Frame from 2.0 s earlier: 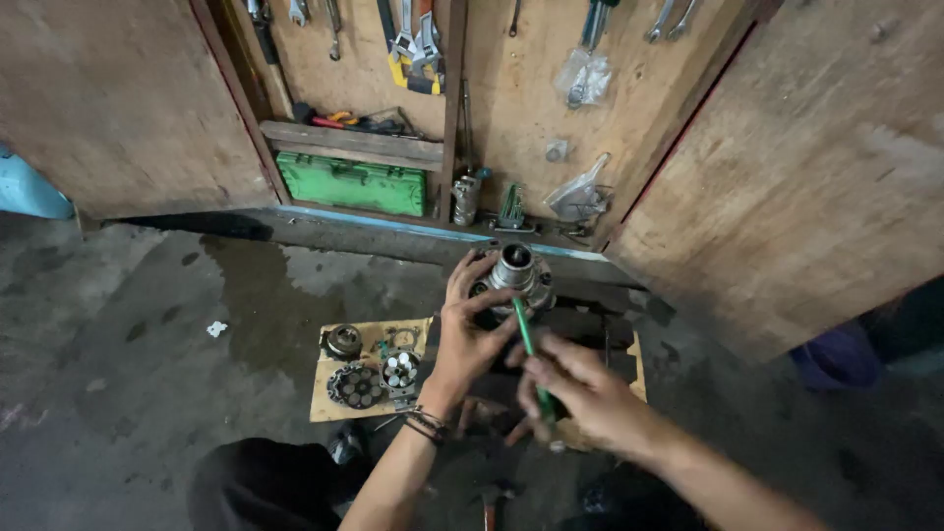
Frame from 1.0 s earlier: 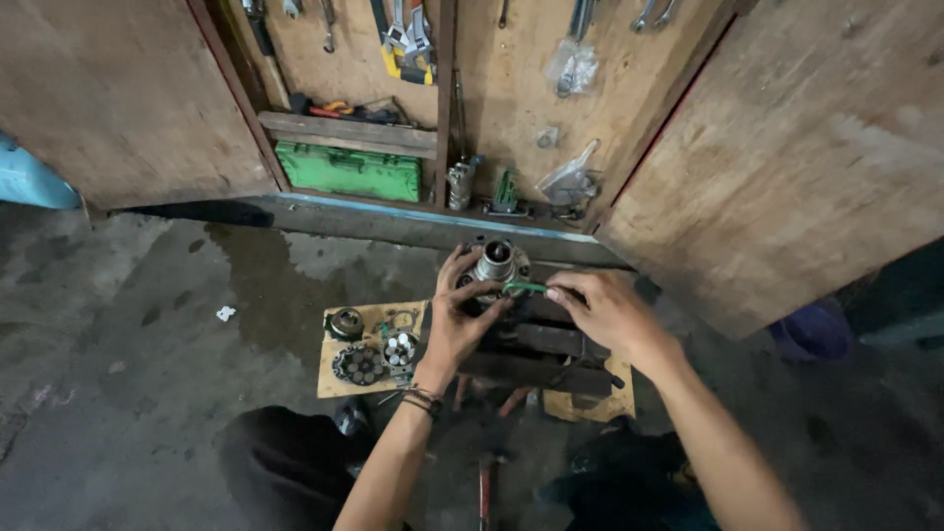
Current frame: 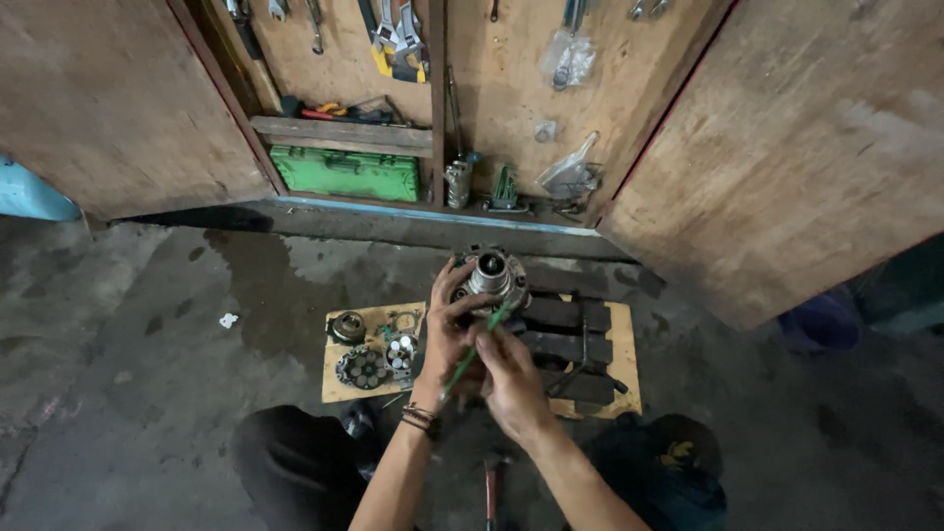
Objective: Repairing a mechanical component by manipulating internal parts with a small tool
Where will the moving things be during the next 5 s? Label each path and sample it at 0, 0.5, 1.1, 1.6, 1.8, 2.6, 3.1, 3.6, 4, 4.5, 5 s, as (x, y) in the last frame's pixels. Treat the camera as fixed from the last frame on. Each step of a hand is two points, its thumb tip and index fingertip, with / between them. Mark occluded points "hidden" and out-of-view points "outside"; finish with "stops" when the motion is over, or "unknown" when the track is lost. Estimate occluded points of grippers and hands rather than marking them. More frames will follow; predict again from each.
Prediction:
green hex key: (472, 354) (544, 367) (582, 401) (555, 330) (540, 319) (533, 297) (465, 338) (469, 345) (537, 308) (535, 299) (532, 300)
left hand: (491, 324)/(498, 298) (503, 318)/(500, 300) (508, 314)/(503, 293) (508, 320)/(504, 298) (512, 319)/(507, 300) (509, 317)/(502, 299) (488, 313)/(501, 300) (490, 322)/(496, 298) (509, 317)/(503, 299) stops
right hand: (483, 340)/(471, 338) (544, 365)/(523, 364) (583, 406)/(564, 404) (567, 348)/(561, 351) (561, 326)/(548, 325) (551, 296)/(548, 289) (471, 306)/(460, 312) (485, 334)/(468, 332) (555, 314)/(545, 311) (557, 297)/(547, 293) (552, 296)/(547, 298)

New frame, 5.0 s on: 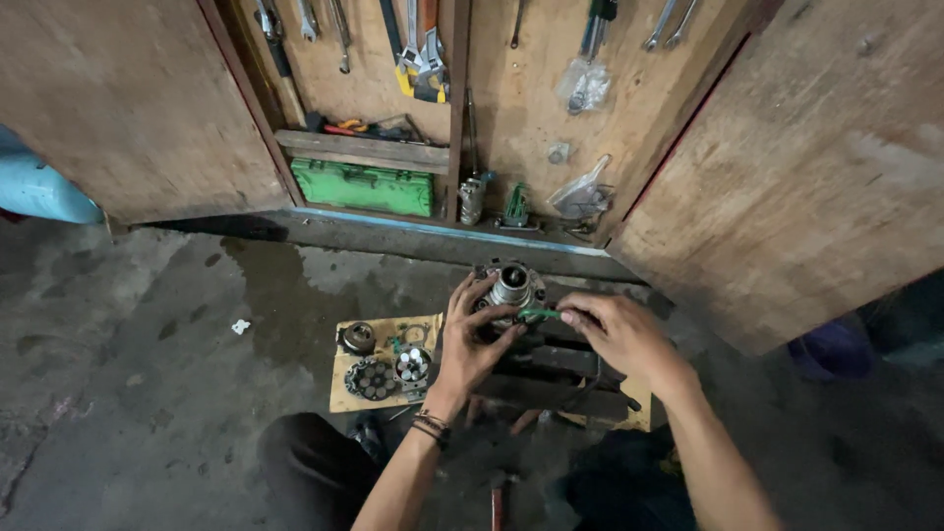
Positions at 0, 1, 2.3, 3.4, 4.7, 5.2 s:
green hex key: (547, 314) (491, 369) (549, 313) (508, 366) (547, 308) (540, 310)
right hand: (567, 311)/(562, 312) (485, 334)/(478, 344) (572, 307)/(563, 311) (493, 341)/(504, 342) (565, 305)/(560, 302) (555, 307)/(543, 297)

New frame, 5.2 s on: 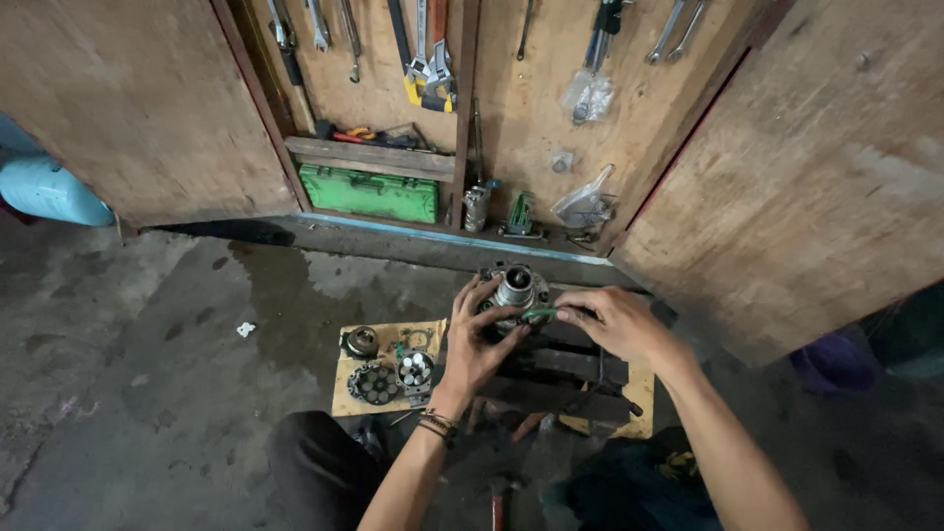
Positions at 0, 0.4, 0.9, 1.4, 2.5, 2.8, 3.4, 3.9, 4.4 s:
green hex key: (546, 311) (540, 303) (533, 370) (501, 363) (544, 307) (540, 305) (532, 304) (552, 368) (474, 343)
right hand: (561, 309)/(549, 299) (549, 296)/(548, 291) (512, 341)/(509, 362) (494, 331)/(480, 342) (559, 302)/(539, 296) (555, 299)/(547, 299) (545, 295)/(534, 291) (534, 342)/(534, 371) (501, 309)/(494, 326)

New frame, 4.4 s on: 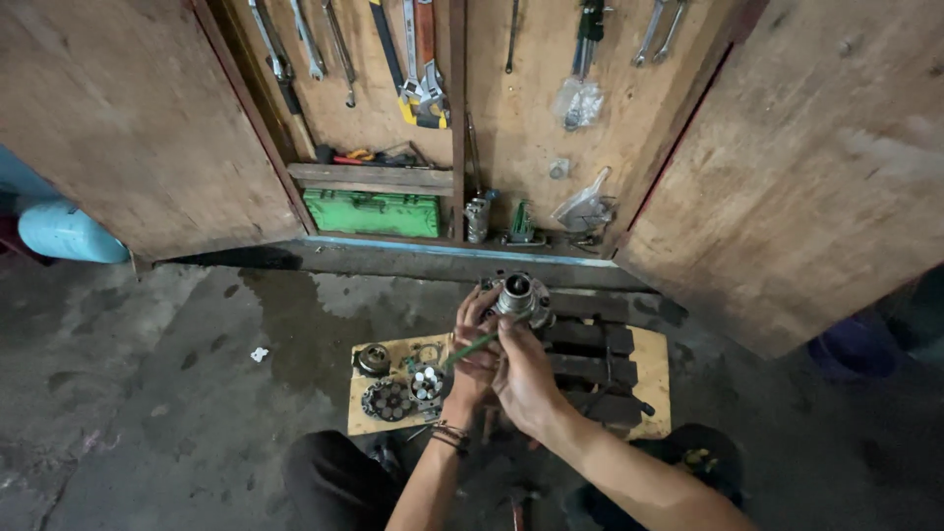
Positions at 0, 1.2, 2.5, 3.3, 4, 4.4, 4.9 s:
green hex key: (475, 345) (539, 312) (556, 320) (538, 317) stops
left hand: (512, 325)/(516, 307) (531, 334)/(524, 319) stops
right hand: (499, 311)/(493, 328) (557, 301)/(535, 292) (573, 329)/(563, 331) (555, 308)/(534, 304) (544, 298)/(538, 304) (542, 308)/(536, 311) (547, 308)/(552, 321)

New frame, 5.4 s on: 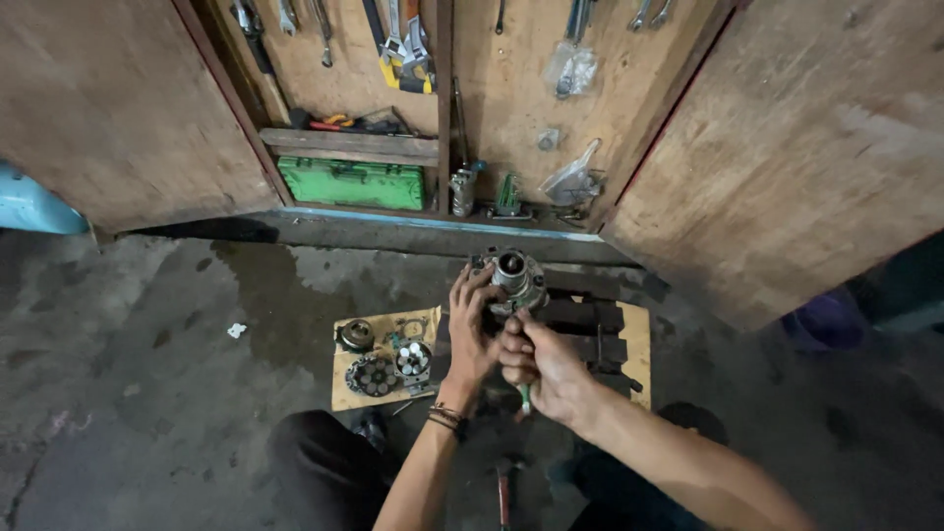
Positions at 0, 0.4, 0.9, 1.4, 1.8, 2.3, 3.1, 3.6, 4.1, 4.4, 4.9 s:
green hex key: (522, 369) (552, 350) (535, 295) (524, 292) (538, 355) (503, 363) (534, 296) (523, 294) (524, 291) (523, 326) (537, 297)
left hand: (523, 322)/(503, 302) (521, 316)/(504, 293) (526, 314)/(506, 301) (525, 313)/(504, 299) (523, 315)/(501, 300) (506, 314)/(500, 294) (525, 316)/(503, 300) stops
right hand: (522, 313)/(517, 330) (545, 327)/(537, 326) (556, 291)/(537, 284) (540, 279)/(525, 281) (524, 316)/(511, 325) (518, 314)/(498, 327) (553, 288)/(532, 278) (539, 279)/(525, 284) (544, 283)/(537, 284) (533, 338)/(523, 330) (554, 292)/(547, 295)

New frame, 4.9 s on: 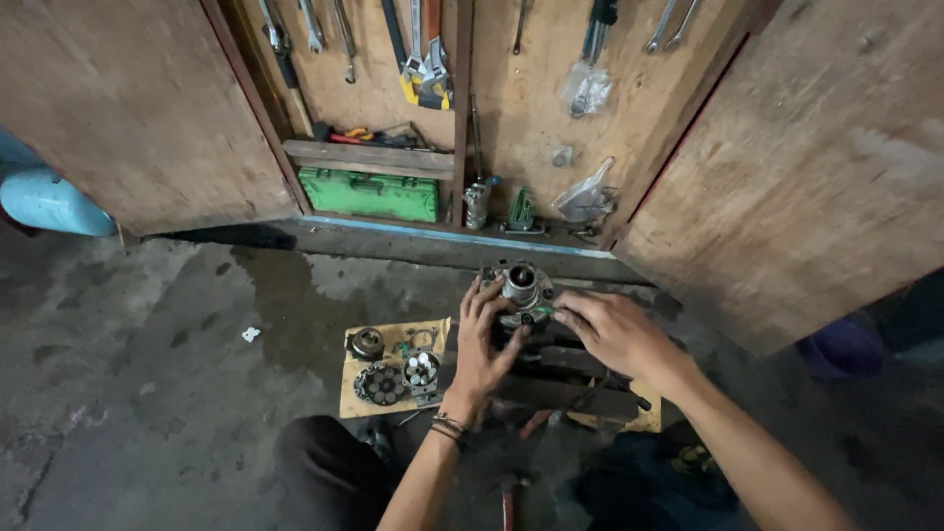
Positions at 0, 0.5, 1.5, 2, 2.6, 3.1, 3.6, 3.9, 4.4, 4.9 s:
green hex key: (544, 311) (541, 309) (538, 311) (538, 312) (542, 340) (512, 322) (565, 334) (549, 316) (540, 302) (541, 311)
left hand: (531, 330)/(514, 314) (526, 316)/(535, 303) (519, 312)/(531, 300) (522, 315)/(527, 302) (516, 319)/(527, 309) (511, 326)/(525, 307) (531, 335)/(507, 273) (536, 339)/(508, 261) (532, 340)/(508, 269) (528, 336)/(507, 271)
right hand: (561, 307)/(554, 309) (556, 312)/(547, 309) (551, 310)/(543, 313) (552, 316)/(546, 313) (537, 341)/(525, 336) (510, 327)/(495, 335) (572, 347)/(553, 348) (573, 320)/(569, 312) (560, 294)/(541, 288) (557, 310)/(544, 299)

